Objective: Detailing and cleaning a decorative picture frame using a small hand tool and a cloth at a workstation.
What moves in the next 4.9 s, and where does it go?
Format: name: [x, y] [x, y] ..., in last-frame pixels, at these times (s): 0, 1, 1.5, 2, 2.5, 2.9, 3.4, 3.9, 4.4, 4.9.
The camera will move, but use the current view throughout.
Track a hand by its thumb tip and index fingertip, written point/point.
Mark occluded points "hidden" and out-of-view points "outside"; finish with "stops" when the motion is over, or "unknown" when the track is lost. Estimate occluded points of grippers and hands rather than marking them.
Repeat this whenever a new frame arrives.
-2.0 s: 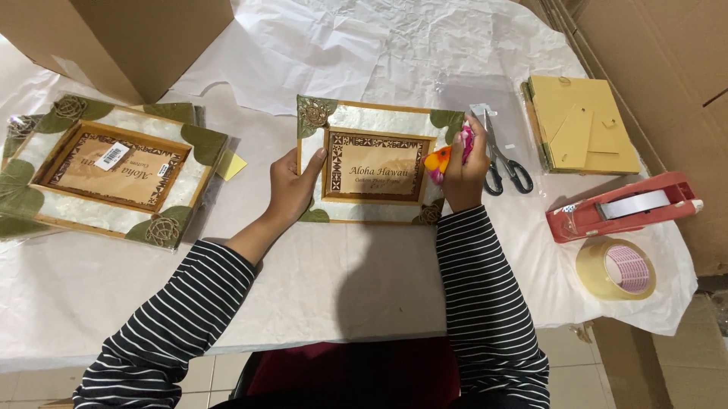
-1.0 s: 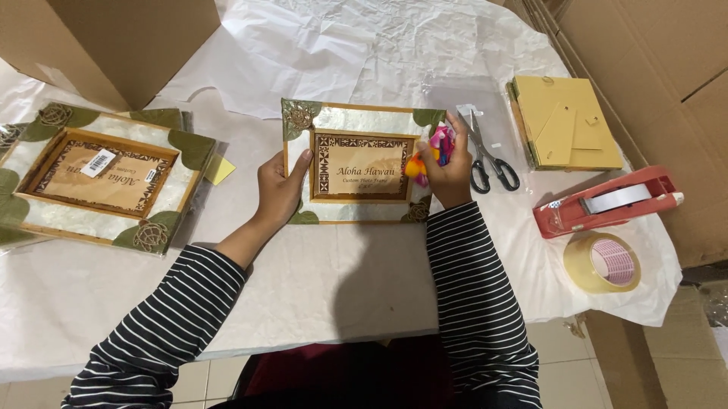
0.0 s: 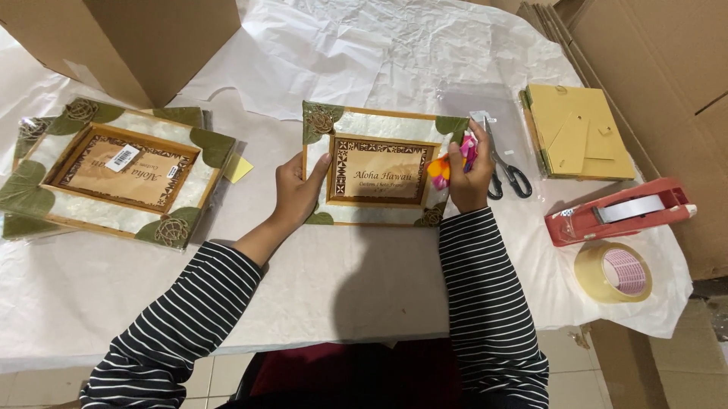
right hand: [453, 145]/[469, 122] [449, 146]/[465, 122] [445, 147]/[462, 123] [435, 151]/[463, 122] [448, 145]/[464, 122] [445, 146]/[463, 123] [449, 146]/[463, 123] [439, 147]/[463, 121] stops

